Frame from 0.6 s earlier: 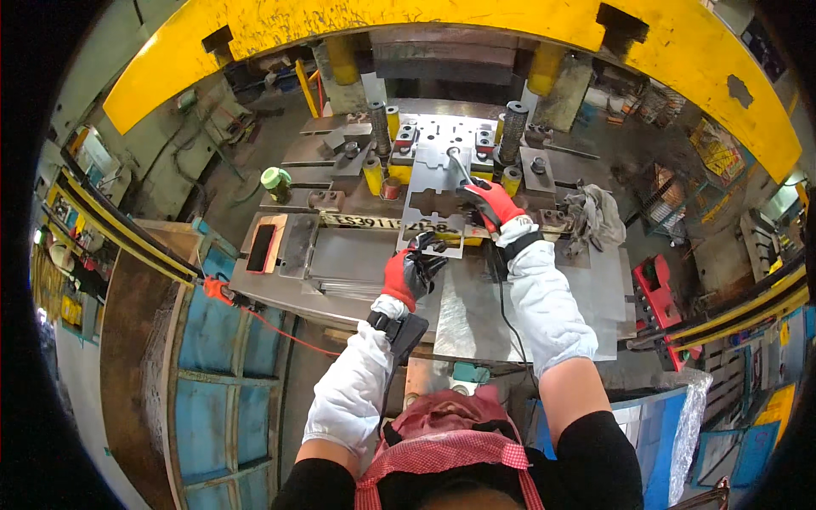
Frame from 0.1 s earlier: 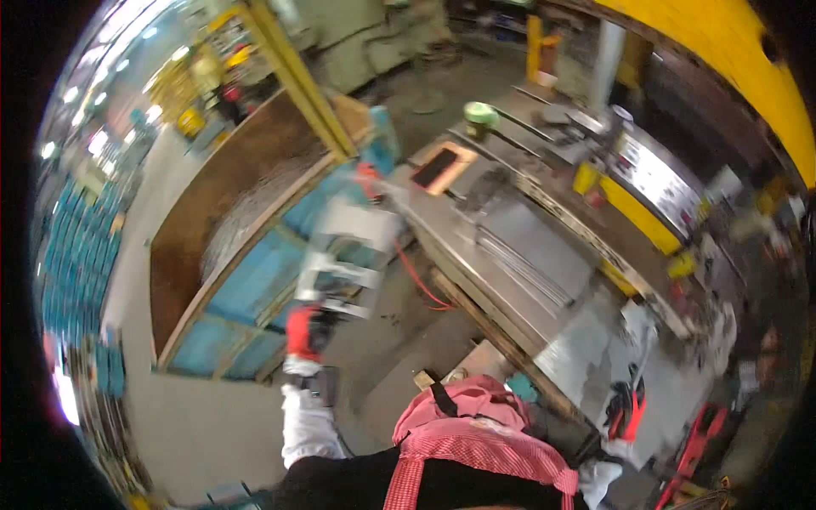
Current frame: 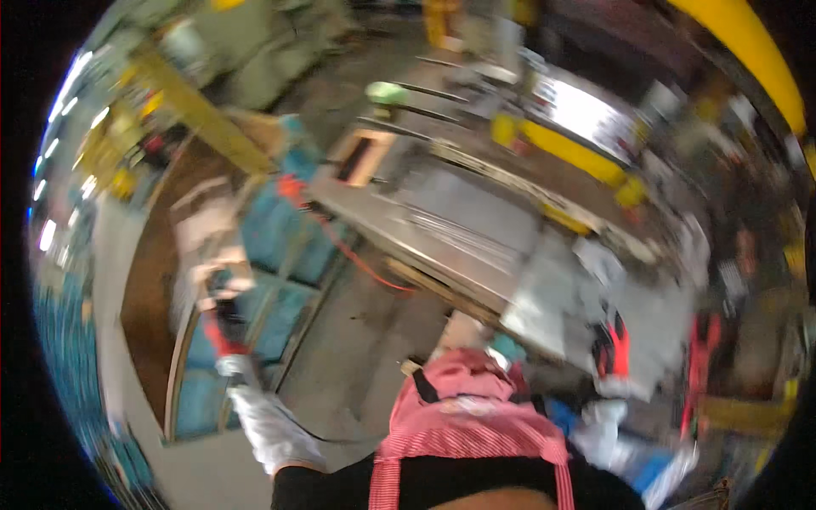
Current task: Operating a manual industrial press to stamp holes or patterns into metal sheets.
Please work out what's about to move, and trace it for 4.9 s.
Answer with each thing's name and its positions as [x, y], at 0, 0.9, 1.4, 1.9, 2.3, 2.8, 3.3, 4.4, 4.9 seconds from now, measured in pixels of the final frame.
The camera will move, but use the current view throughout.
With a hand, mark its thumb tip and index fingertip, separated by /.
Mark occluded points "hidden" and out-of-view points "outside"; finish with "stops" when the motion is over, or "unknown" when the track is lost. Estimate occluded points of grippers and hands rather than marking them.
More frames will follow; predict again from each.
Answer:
red-handled metal pickup tool: [607, 319] [623, 315] [640, 357] [642, 354] [645, 333] stops
stack of stamped metal plates: [597, 263] [597, 263] [597, 263] [597, 263] [597, 263] [596, 266] [588, 267] [567, 278] [527, 296]
left hand: [239, 313]/[239, 311] [368, 311]/[368, 304] [377, 337]/[379, 333] [405, 316]/[408, 312] [419, 321]/[424, 316] [504, 322]/[504, 306] [501, 313]/[501, 308] [557, 279]/[548, 261] [499, 324]/[498, 290]
right hand: [605, 321]/[605, 302] [618, 315]/[613, 304] [637, 366]/[634, 347] [624, 361]/[637, 352] [630, 340]/[654, 328] [613, 262]/[621, 260] [602, 265]/[609, 261] [579, 276]/[586, 268] [525, 293]/[534, 281]

